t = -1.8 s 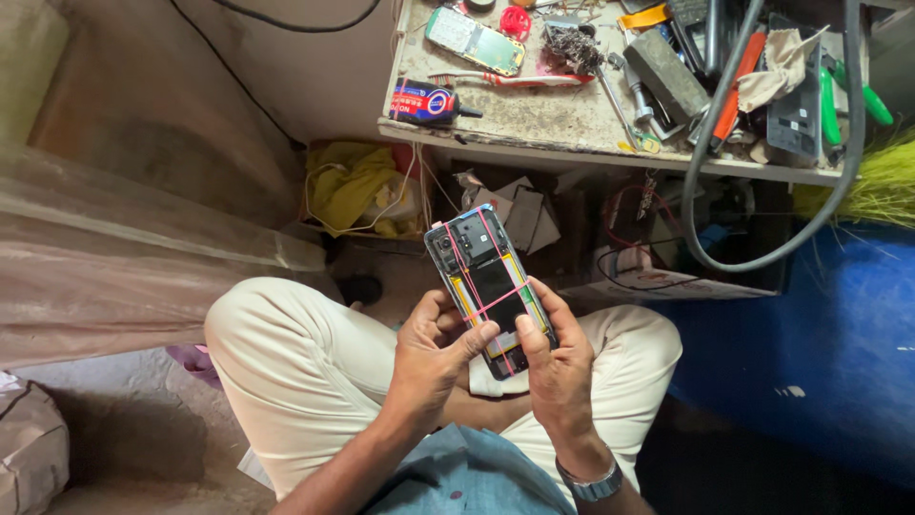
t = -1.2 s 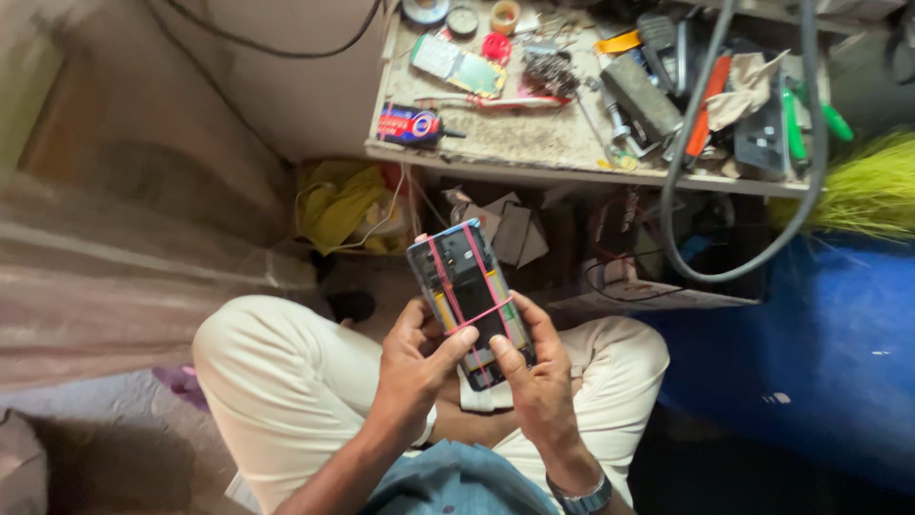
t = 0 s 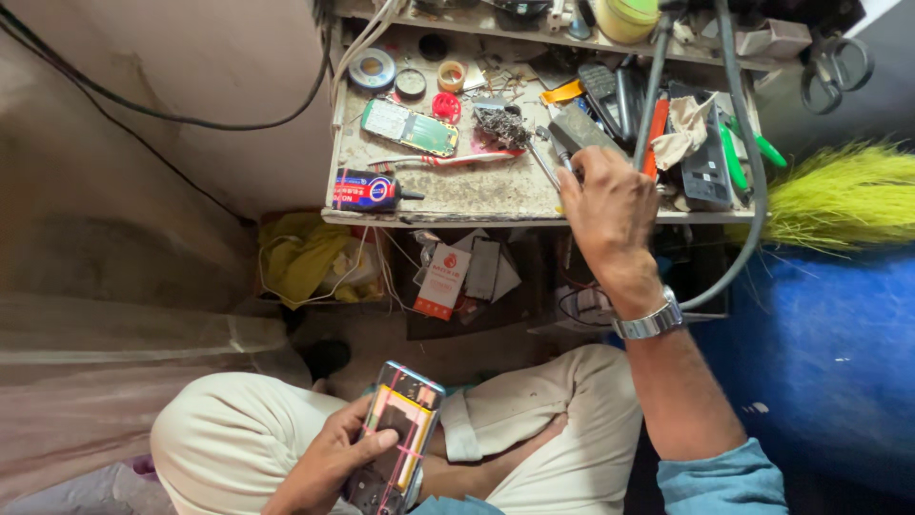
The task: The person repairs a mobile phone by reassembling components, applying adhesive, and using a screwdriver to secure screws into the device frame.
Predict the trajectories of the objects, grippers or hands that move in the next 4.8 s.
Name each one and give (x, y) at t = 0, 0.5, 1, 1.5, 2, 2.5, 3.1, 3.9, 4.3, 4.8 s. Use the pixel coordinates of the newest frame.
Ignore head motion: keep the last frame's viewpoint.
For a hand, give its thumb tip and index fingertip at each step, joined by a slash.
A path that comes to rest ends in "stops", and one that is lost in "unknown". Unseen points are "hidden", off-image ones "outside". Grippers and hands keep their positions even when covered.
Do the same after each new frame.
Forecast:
opened smartphone with pink rubber bands: (393, 441) (373, 439) (370, 432) (385, 426) (394, 423) (412, 396) (419, 396) (419, 396) (419, 397) (393, 379)
silver precision screwdriver: (560, 153) (569, 154) (597, 103) (617, 173) (571, 195) (498, 364) (476, 392) (478, 393) (474, 395) (479, 423)
left hand: (391, 435)/(405, 406) (371, 429)/(385, 403) (366, 426)/(380, 395) (382, 405)/(394, 383) (395, 404)/(396, 365) (413, 391)/(425, 368) (419, 380)/(433, 375) (421, 383)/(432, 379) (419, 384)/(432, 378) (392, 374)/(394, 340)
right hand: (561, 171)/(577, 166) (573, 174)/(595, 168) (609, 127)/(614, 117) (635, 157)/(631, 165) (578, 185)/(582, 191) (524, 368)/(521, 347) (496, 397)/(493, 376) (499, 393)/(495, 374) (492, 403)/(490, 378) (499, 426)/(503, 402)

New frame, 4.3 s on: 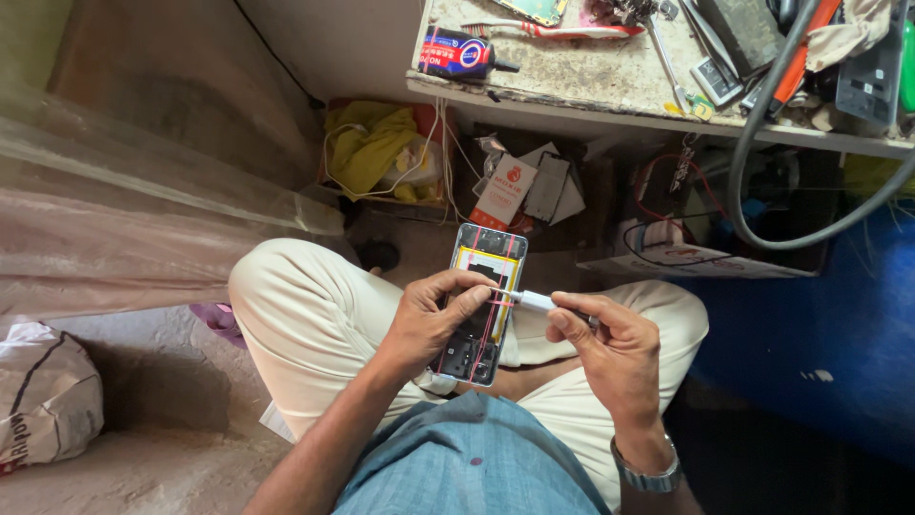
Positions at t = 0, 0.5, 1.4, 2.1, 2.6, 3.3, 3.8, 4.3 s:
opened smartphone with pink rubber bands: (479, 305) (456, 283) (442, 272) (432, 258) (428, 255) (433, 262) (433, 266) (438, 272)
silver precision screwdriver: (543, 303) (553, 325) (501, 318) (494, 307) (485, 305) (495, 310) (499, 315) (498, 323)
left hand: (481, 292)/(493, 289) (456, 277)/(461, 246) (449, 277)/(448, 238) (447, 298)/(433, 226) (445, 296)/(426, 230) (447, 301)/(433, 236) (448, 306)/(432, 239) (454, 308)/(442, 242)
right hand: (555, 320)/(556, 297) (564, 339)/(569, 318) (505, 331)/(512, 314) (488, 320)/(500, 293) (486, 319)/(492, 299) (487, 316)/(500, 292) (493, 328)/(501, 291) (484, 331)/(487, 312)

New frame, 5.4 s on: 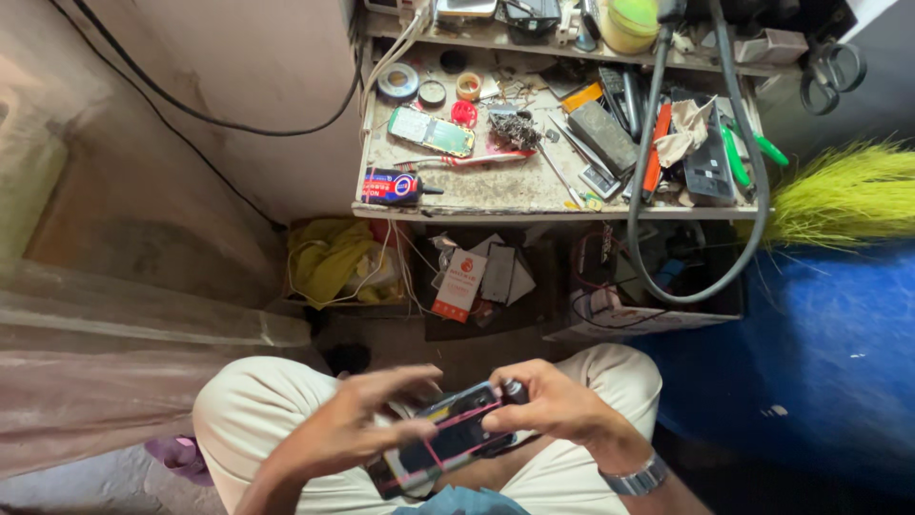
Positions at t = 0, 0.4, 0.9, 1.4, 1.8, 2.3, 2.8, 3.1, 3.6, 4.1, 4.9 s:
opened smartphone with pink rubber bands: (450, 436) (442, 432) (429, 408) (433, 390) (448, 383) (446, 405) (442, 400) (433, 385) stops
silver precision screwdriver: (512, 391) (547, 273) (566, 203) (566, 235) (513, 344) (487, 364) (481, 372) (475, 374) stops
left hand: (424, 432)/(436, 374) (451, 396)/(457, 386) (428, 374)/(418, 345) (436, 362)/(432, 328) (451, 356)/(459, 339) (451, 376)/(459, 359) (447, 388)/(454, 362) (437, 402)/(450, 360) (436, 397)/(449, 357) (437, 397)/(449, 359) (434, 407)/(448, 364)
right hand: (490, 426)/(499, 417) (541, 297)/(538, 264) (549, 208)/(556, 192) (559, 243)/(564, 224) (504, 351)/(505, 328) (470, 368)/(473, 344) (468, 374)/(467, 349) (462, 381)/(471, 350) (463, 370)/(469, 352) (463, 370)/(468, 352) (458, 367)/(462, 354)

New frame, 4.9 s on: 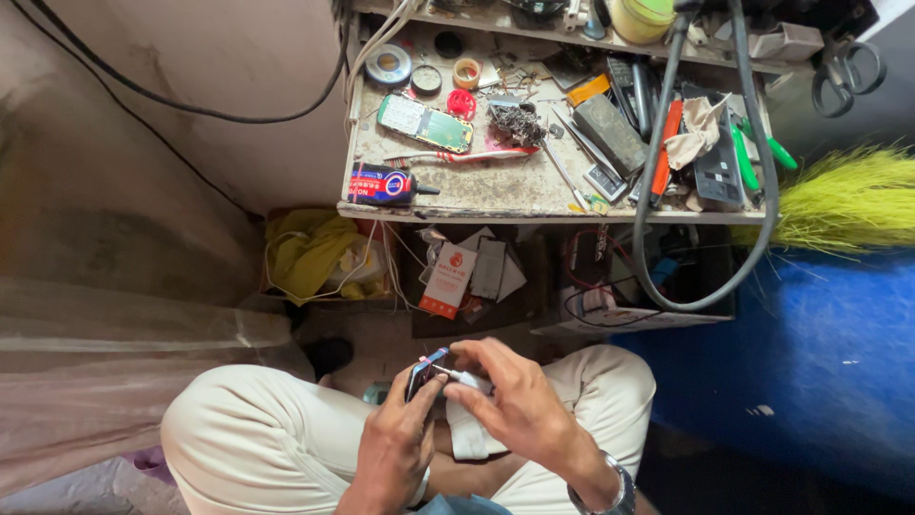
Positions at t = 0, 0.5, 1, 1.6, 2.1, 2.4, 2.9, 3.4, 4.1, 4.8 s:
opened smartphone with pink rubber bands: (426, 388) (425, 389) (423, 390) (397, 430) (390, 427) (385, 425) (386, 427) stops
silver precision screwdriver: (470, 381) (470, 381) (466, 379) (561, 137) (557, 142) (567, 162) (559, 174) (561, 181) (556, 182) (543, 173)
left hand: (428, 415)/(443, 372) (427, 412)/(440, 374) (427, 408)/(438, 378) (401, 416)/(412, 393) (395, 410)/(404, 387) (390, 407)/(398, 385) stops
right hand: (456, 379)/(459, 364) (449, 379)/(455, 366) (446, 384)/(452, 365) (528, 143)/(552, 125) (544, 137)/(555, 132) (543, 163)/(552, 160) (541, 177)/(535, 166) (552, 185)/(536, 172) (546, 183)/(538, 169) (522, 180)/(530, 168)

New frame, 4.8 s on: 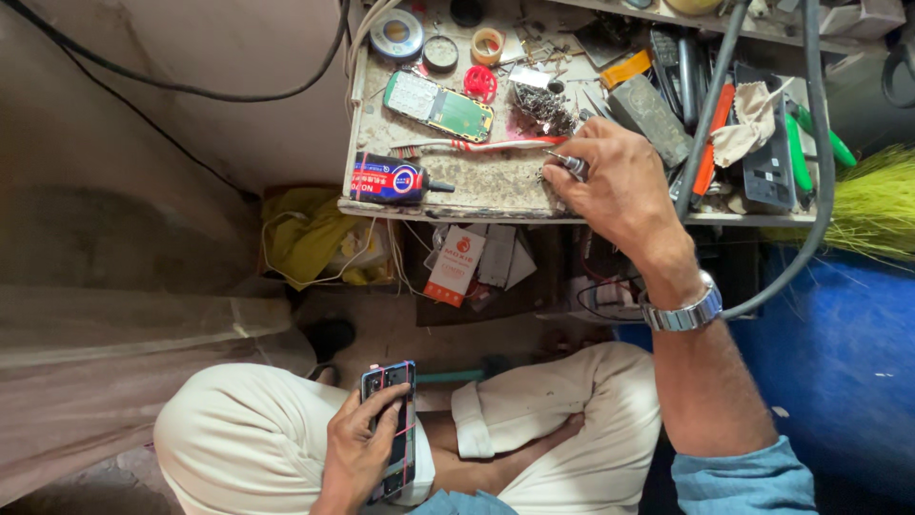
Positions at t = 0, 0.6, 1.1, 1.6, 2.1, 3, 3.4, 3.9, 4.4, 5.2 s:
opened smartphone with pink rubber bands: (390, 431) (389, 430) (389, 428) (395, 426) (399, 427) (396, 425) (396, 425) (445, 419) (442, 434) (444, 441)
silver precision screwdriver: (572, 164) (572, 151) (561, 155) (566, 157) (573, 148) (548, 159) (581, 134) (489, 391) (492, 441) (500, 432)
left hand: (395, 408)/(402, 387) (394, 407)/(402, 386) (394, 406)/(402, 385) (399, 405)/(407, 383) (402, 401)/(409, 381) (403, 399)/(411, 380) (402, 397)/(410, 378) (445, 386)/(457, 374) (445, 397)/(455, 399) (434, 389)/(448, 392)
right hand: (547, 171)/(557, 157) (545, 163)/(558, 147) (539, 164)/(550, 144) (542, 166)/(551, 147) (551, 153)/(569, 147) (548, 170)/(550, 158) (568, 131)/(578, 124) (457, 386)/(468, 375) (465, 415)/(463, 405) (487, 435)/(492, 406)

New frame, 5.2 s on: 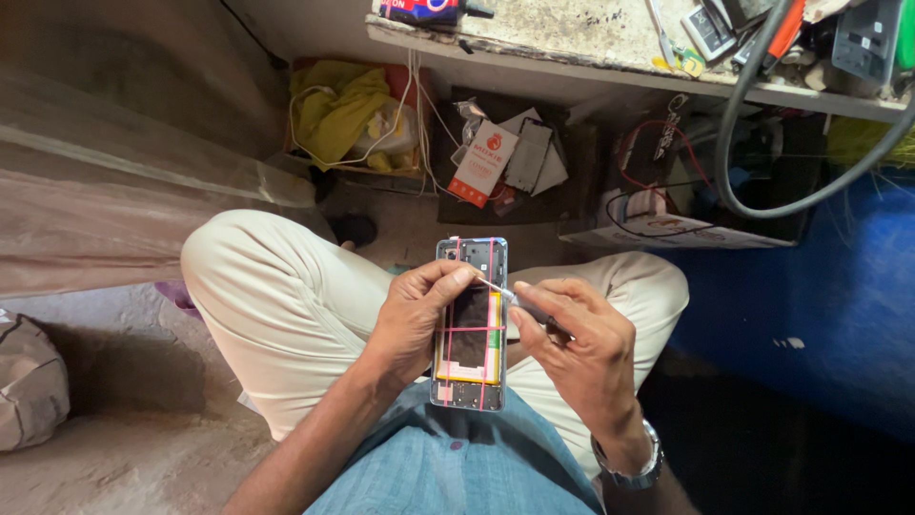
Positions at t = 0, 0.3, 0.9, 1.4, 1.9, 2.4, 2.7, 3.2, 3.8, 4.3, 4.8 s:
opened smartphone with pink rubber bands: (469, 323) (469, 319) (470, 313) (474, 316) (472, 315) (466, 319) (465, 317) (463, 299) (456, 285) (457, 279) (458, 277)
silver precision screwdriver: (529, 309) (527, 308) (537, 299) (535, 302) (538, 307) (509, 298) (501, 295) (493, 291) (504, 290) (506, 293) (510, 303)
left hand: (464, 272)/(478, 279) (464, 273)/(476, 278) (477, 289)/(487, 273) (477, 287)/(489, 286) (476, 286)/(489, 281) (472, 300)/(483, 279) (471, 302)/(482, 279) (471, 307)/(479, 279) (454, 315)/(465, 284) (453, 312)/(459, 279) (453, 310)/(459, 276)
right hand: (515, 312)/(523, 284) (511, 310)/(516, 283) (535, 298)/(537, 279) (532, 297)/(531, 284) (527, 306)/(528, 285) (502, 295)/(504, 275) (489, 293)/(494, 273) (486, 292)/(491, 273) (491, 297)/(501, 271) (493, 298)/(501, 277) (496, 301)/(495, 285)

